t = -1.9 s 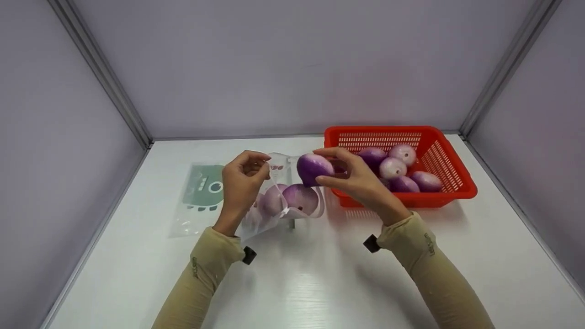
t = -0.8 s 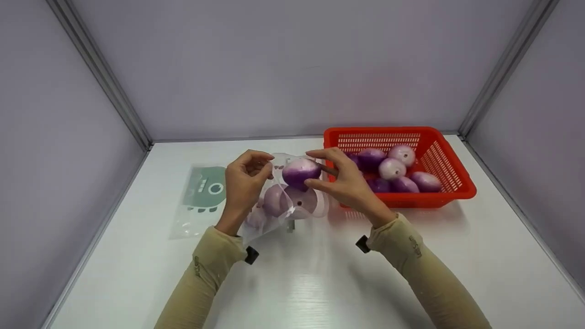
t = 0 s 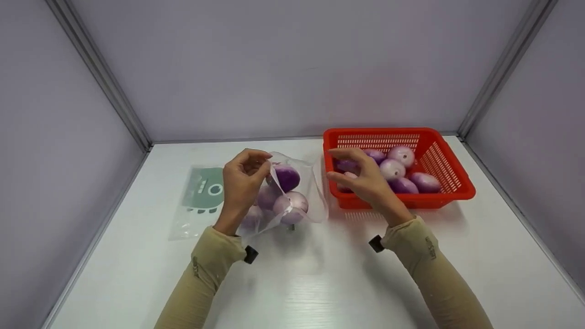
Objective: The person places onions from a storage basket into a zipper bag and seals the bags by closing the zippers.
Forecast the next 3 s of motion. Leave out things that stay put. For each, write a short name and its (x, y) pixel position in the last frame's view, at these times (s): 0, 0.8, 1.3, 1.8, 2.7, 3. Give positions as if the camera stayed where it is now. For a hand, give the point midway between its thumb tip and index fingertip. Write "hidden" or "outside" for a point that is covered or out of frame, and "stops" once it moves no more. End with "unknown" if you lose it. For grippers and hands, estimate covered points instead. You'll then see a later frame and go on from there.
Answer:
pale pink onion: (345, 184) (345, 184) (345, 184) (348, 182) (351, 172) (350, 157)
right hand: (330, 163) (355, 152) (346, 167) (344, 176) (349, 168) (350, 154)

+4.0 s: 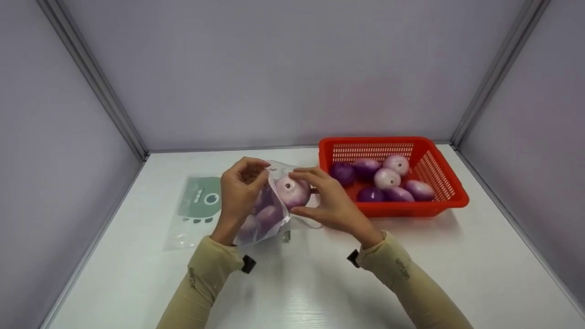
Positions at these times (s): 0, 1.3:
pale pink onion: (292, 191) (274, 191)
right hand: (291, 192) (356, 162)

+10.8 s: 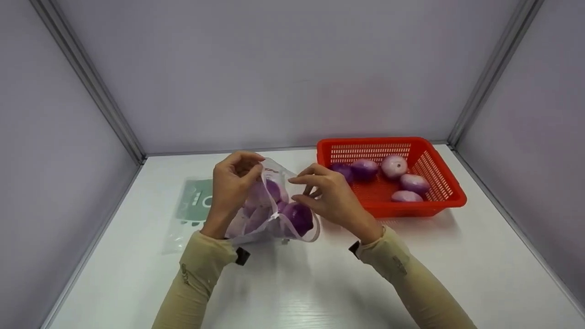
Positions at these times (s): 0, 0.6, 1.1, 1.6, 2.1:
clear zipper bag with pink seal: (269, 205) (272, 205) (272, 202) (269, 195) (262, 194)
dark purple onion: (297, 218) (297, 221) (290, 215) (283, 192) (273, 193)
white-topped purple onion: (267, 193) (256, 203) (255, 202) (255, 190) (246, 171)
left hand: (263, 162) (264, 166) (263, 224) (239, 191) (209, 164)
right hand: (293, 189) (308, 187) (308, 177) (314, 160) (321, 145)

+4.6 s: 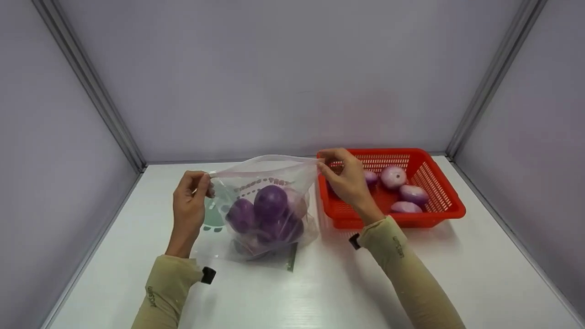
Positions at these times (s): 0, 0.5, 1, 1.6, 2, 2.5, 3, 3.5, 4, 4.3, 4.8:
dark purple onion: (271, 202) (267, 206) hidden hidden hidden (268, 216) (269, 211) (269, 206) stops
right hand: (317, 159) (259, 172) (221, 176) (218, 179) (220, 179) (227, 177) (239, 175) (250, 173) (269, 170) (280, 168) (295, 165)

